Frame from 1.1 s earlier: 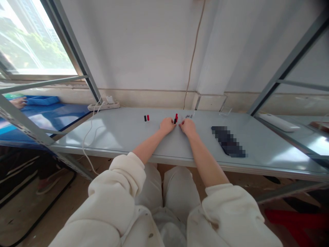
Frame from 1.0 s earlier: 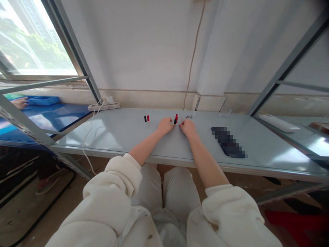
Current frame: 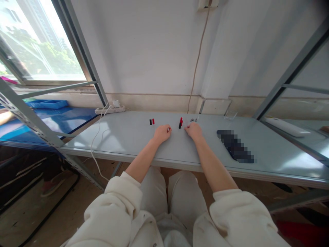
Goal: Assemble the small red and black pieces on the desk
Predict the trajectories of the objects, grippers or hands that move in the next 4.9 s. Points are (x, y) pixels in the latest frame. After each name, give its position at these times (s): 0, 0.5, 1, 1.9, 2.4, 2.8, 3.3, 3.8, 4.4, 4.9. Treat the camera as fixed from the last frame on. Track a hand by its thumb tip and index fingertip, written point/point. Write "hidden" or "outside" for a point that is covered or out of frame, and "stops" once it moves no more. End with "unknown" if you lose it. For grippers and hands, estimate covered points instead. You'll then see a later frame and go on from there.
small red cylindrical piece: (153, 121) (153, 121) (153, 121) (171, 123) (172, 123) (170, 122) (170, 122) (169, 122) (179, 127) (179, 128)
left hand: (170, 130)/(171, 131) (170, 130)/(171, 130) (158, 126)/(153, 115) (168, 123)/(170, 122) (170, 121)/(170, 121) (168, 119)/(168, 121) (169, 118)/(168, 121) (170, 121)/(168, 121) (180, 129)/(179, 129) (181, 130)/(179, 130)
right hand: (185, 128)/(187, 129) (185, 129)/(188, 129) (181, 129)/(184, 132) (174, 125)/(175, 128) (175, 122)/(177, 127) (173, 123)/(176, 123) (173, 126)/(174, 126) (184, 127)/(186, 128) (186, 130)/(187, 130) (186, 131)/(187, 130)

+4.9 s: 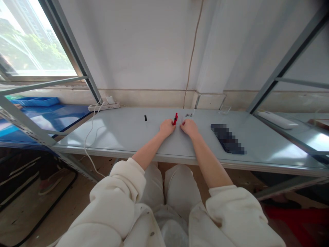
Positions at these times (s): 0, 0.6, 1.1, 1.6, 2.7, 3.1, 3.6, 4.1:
small black cylindrical piece: (145, 118) (146, 117) (146, 117) (159, 112) (165, 121) (164, 119) (157, 115) (173, 119)
left hand: (176, 126)/(174, 126) (154, 114)/(151, 109) (147, 117)/(146, 117) (157, 110)/(159, 113) (164, 120)/(165, 119) (163, 117)/(163, 119) (161, 115)/(160, 116) (178, 122)/(176, 122)
right hand: (181, 126)/(182, 126) (182, 126)/(183, 126) (181, 126)/(185, 124) (173, 119)/(176, 126) (168, 122)/(170, 123) (169, 122)/(168, 120) (169, 124)/(169, 124) (182, 128)/(183, 129)

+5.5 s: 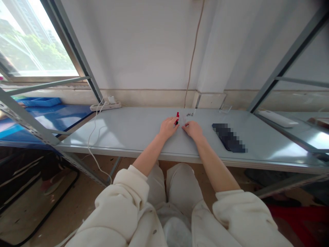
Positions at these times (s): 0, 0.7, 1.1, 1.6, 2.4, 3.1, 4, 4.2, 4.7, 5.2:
small black cylindrical piece: (176, 123) (176, 125) (177, 125) (174, 116) (179, 122) (178, 121) (149, 111) (147, 117) stops
left hand: (178, 125)/(179, 119) (176, 124)/(178, 122) (177, 124)/(177, 123) (175, 118)/(175, 117) (177, 119)/(178, 117) (177, 119)/(177, 118) (150, 114)/(150, 114) (147, 120)/(147, 120) (149, 121)/(148, 121) (151, 121)/(146, 118)
right hand: (183, 126)/(185, 126) (183, 126)/(184, 126) (184, 126)/(185, 126) (179, 126)/(180, 126) (179, 125)/(179, 125) (179, 123)/(179, 123) (180, 122)/(179, 121) (180, 122)/(179, 120) (181, 122)/(180, 122) (185, 126)/(187, 127)

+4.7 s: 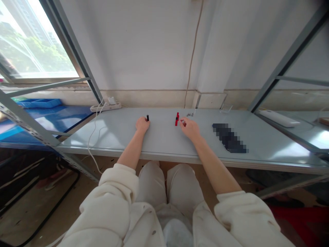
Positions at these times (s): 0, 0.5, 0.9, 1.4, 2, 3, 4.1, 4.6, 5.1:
small red cylindrical piece: (176, 123) (176, 123) (176, 123) (176, 123) (176, 123) (177, 118) (178, 120) (177, 122) (165, 114)
left hand: (149, 122)/(148, 121) (151, 122)/(146, 119) (166, 114)/(165, 111) (175, 125)/(178, 119) (174, 125)/(176, 123) (174, 120)/(174, 120) (175, 122)/(179, 117) (175, 120)/(175, 118) (162, 111)/(165, 111)
right hand: (181, 122)/(180, 122) (185, 126)/(187, 127) (184, 127)/(186, 126) (183, 126)/(185, 125) (183, 126)/(184, 125) (182, 126)/(180, 126) (180, 124)/(179, 124) (178, 125)/(179, 126) (177, 126)/(177, 126)

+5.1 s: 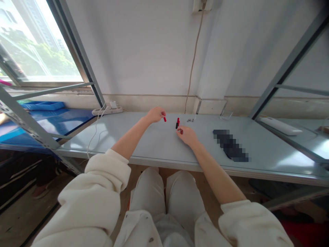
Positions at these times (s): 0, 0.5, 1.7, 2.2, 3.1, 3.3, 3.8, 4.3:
small red cylindrical piece: (165, 119) (154, 122) stops
left hand: (163, 117)/(165, 117) (152, 119)/(154, 120) (152, 123)/(154, 120) (170, 120)/(171, 116) (175, 127)/(176, 126) (174, 126)/(175, 126) (173, 123)/(173, 122) (175, 123)/(173, 122)
right hand: (177, 132)/(177, 131) (178, 132)/(176, 132) (178, 132)/(177, 133) (184, 130)/(184, 131) (182, 129)/(184, 128) (183, 129)/(183, 129) (181, 130)/(180, 130) (180, 130)/(180, 131)

